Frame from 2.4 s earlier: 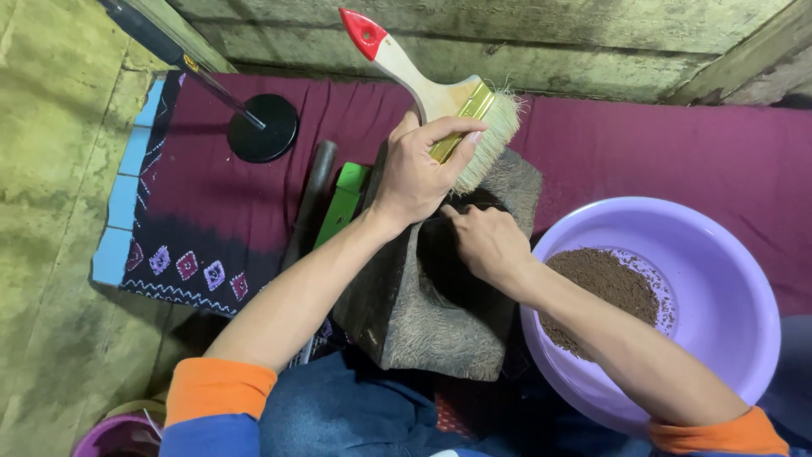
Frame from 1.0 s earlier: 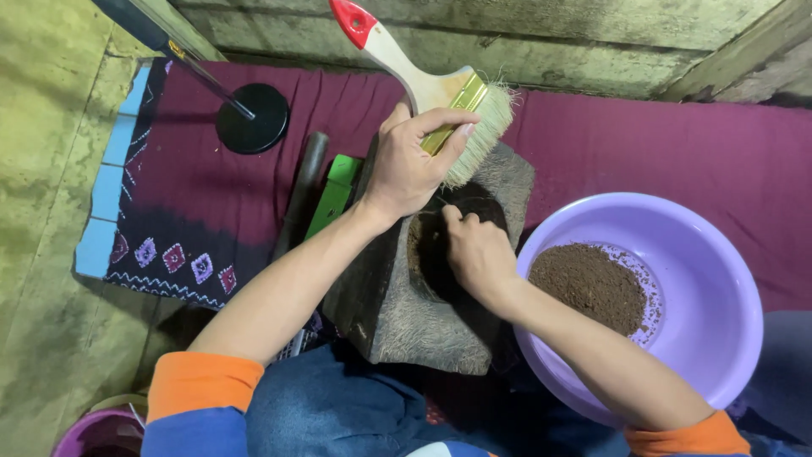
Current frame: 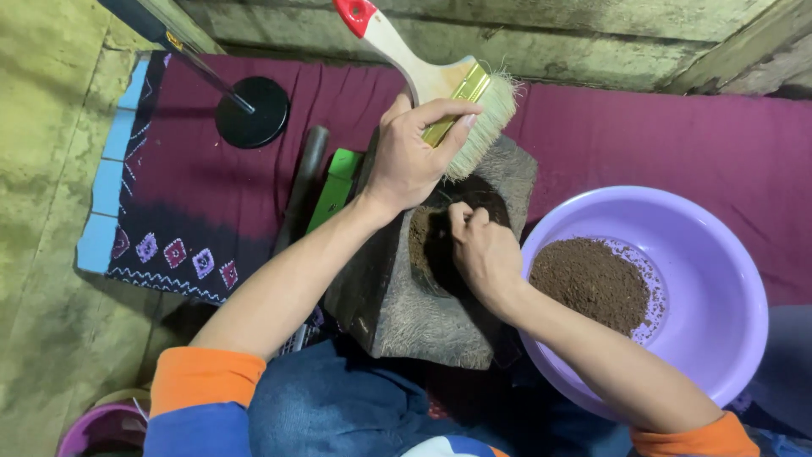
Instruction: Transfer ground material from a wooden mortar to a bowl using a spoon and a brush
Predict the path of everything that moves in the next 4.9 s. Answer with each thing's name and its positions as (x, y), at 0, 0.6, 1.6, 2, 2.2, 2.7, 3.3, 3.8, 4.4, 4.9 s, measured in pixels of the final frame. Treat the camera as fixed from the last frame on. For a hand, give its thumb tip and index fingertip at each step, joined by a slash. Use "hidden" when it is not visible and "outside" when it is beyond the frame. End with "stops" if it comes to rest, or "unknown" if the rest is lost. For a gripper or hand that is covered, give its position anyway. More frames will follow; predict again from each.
wide paintbrush with red-tipped wooden handle: (440, 88) (442, 91) (443, 90) (446, 88) (447, 91) (389, 141) (376, 140) (365, 162) stops
left hand: (471, 119)/(480, 110) (469, 123)/(478, 114) (475, 120)/(484, 114) (477, 121)/(492, 95) (480, 125)/(488, 87) (431, 160)/(417, 116) (431, 165)/(420, 132) (422, 184)/(418, 155) (436, 199)/(410, 157) (438, 199)/(413, 158)
right hand: (472, 229)/(471, 215) (469, 220)/(459, 200) (450, 224)/(443, 218) (440, 226)/(441, 216) (462, 226)/(452, 212) (460, 244)/(441, 232) (449, 223)/(440, 215) (448, 225)/(440, 221) (459, 251)/(441, 240) (446, 238)/(443, 236)

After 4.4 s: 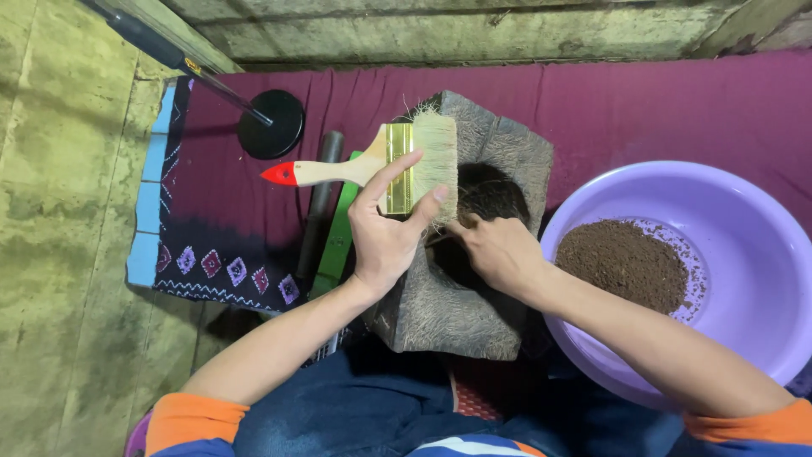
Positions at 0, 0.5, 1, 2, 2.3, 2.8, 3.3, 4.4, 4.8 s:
metal spoon: hidden (538, 244) (529, 210) (541, 234) (536, 228) (528, 217) hidden hidden (528, 237)
right hand: (479, 241)/(460, 232) (465, 229)/(462, 228) (454, 211)/(460, 212) (460, 224)/(451, 212) (460, 229)/(447, 226) (455, 226)/(431, 218) (458, 224)/(442, 214) (454, 215)/(461, 216) (461, 214)/(465, 213)

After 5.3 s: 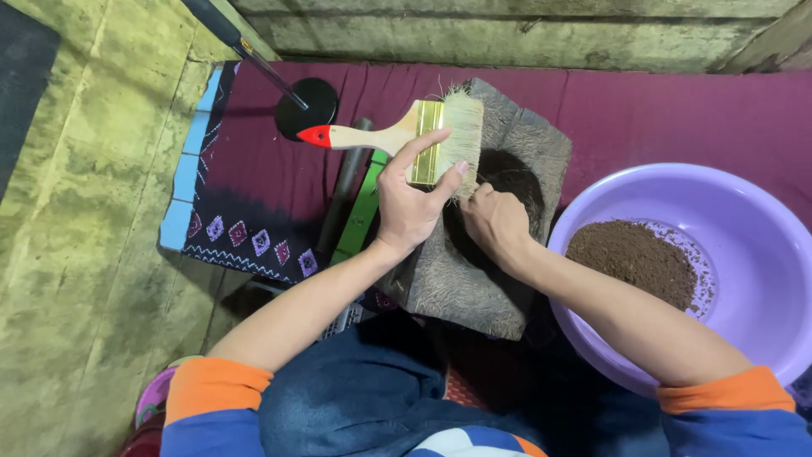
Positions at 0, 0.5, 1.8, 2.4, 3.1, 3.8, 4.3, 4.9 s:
right hand: (476, 207)/(481, 203) (481, 205)/(489, 205) (483, 203)/(490, 189) (488, 210)/(495, 203) (493, 221)/(486, 213) (499, 204)/(490, 194) (508, 215)/(501, 201) (484, 200)/(478, 191)

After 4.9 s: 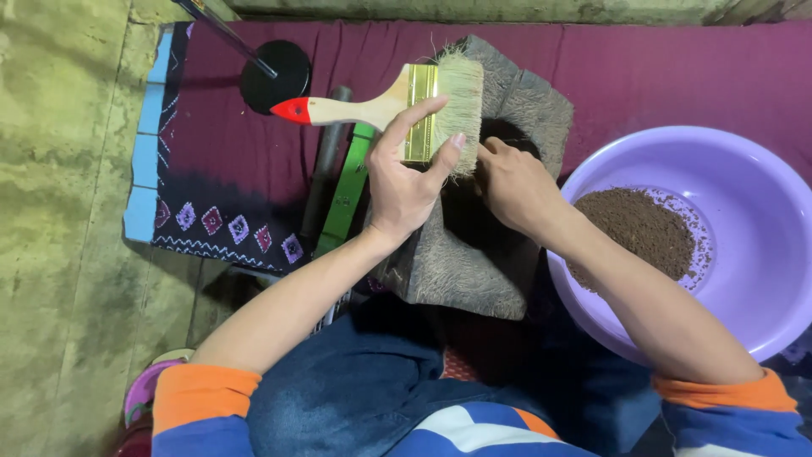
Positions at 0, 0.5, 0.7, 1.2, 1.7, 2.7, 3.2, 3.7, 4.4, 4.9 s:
wide paintbrush with red-tipped wooden handle: (392, 109) (393, 109) (395, 110) (397, 113) (397, 109) (390, 111) (387, 113) (391, 111) (416, 109) (428, 109)
metal spoon: hidden hidden hidden hidden hidden hidden hidden (479, 213) (639, 248) (669, 221)
left hand: (464, 138)/(443, 96) (467, 138)/(446, 97) (465, 138)/(445, 97) (466, 137)/(447, 99) (461, 136)/(449, 103) (455, 139)/(443, 105) (451, 142)/(440, 105) (455, 138)/(445, 104) (490, 146)/(485, 104) (488, 154)/(493, 114)
right hand: (482, 175)/(475, 165) (478, 178)/(472, 176) (486, 214)/(477, 213) (486, 209)/(476, 208) (493, 213)/(474, 201) (510, 165)/(497, 149) (514, 203)/(514, 202) (500, 220)/(539, 210) (659, 251)/(638, 247) (699, 246)/(700, 230)

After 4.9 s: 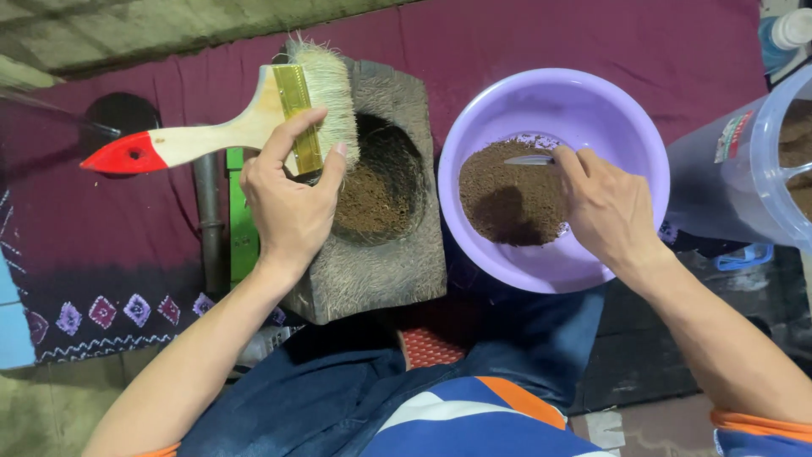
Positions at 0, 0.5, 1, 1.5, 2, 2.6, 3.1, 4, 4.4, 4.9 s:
metal spoon: (533, 160) hidden hidden hidden hidden hidden hidden (429, 175) (528, 165) (511, 175)
left hand: (339, 151)/(325, 111) (336, 154)/(324, 113) (329, 150)/(322, 112) (322, 144)/(322, 110) (323, 139)/(325, 106) (319, 141)/(321, 109) (317, 138)/(321, 107) (323, 144)/(329, 111) stops
right hand: (562, 174)/(558, 160) (408, 148)/(396, 140) (419, 181)/(405, 174) (404, 174)/(391, 175) (412, 168)/(401, 165) (396, 175)/(400, 171) (393, 209)/(404, 212) (450, 181)/(452, 194) (561, 186)/(556, 180) (529, 186)/(531, 180)

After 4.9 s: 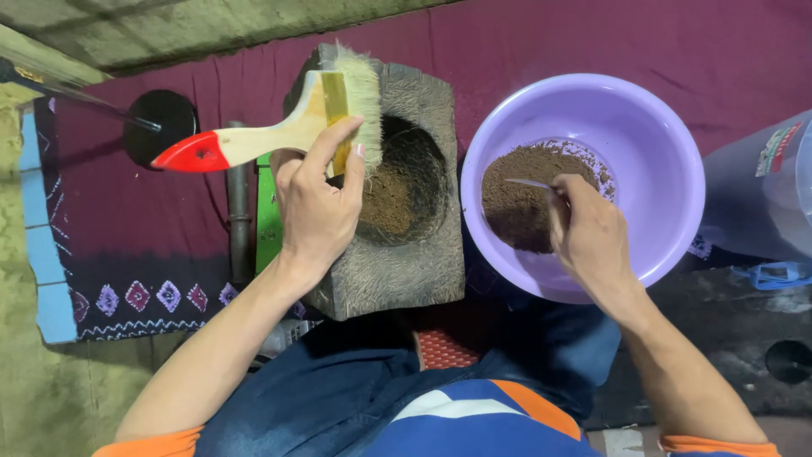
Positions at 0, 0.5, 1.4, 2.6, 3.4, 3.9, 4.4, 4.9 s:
wide paintbrush with red-tipped wooden handle: (298, 129) (474, 188) (481, 185) (283, 93) (286, 93) stops
metal spoon: (533, 184) (553, 222) (541, 232) (425, 173) hidden hidden hidden hidden
left hand: (352, 147)/(361, 121) (464, 229)/(468, 226) (466, 236)/(467, 224) (347, 114)/(347, 86) (340, 111)/(342, 84) (342, 112)/(346, 86) stops
right hand: (551, 196)/(553, 190) (570, 238)/(569, 231) (563, 250)/(562, 238) (452, 178)/(449, 165) (407, 174)/(370, 145) (410, 183)/(380, 170) (411, 174)/(382, 159) (408, 174)/(388, 160)

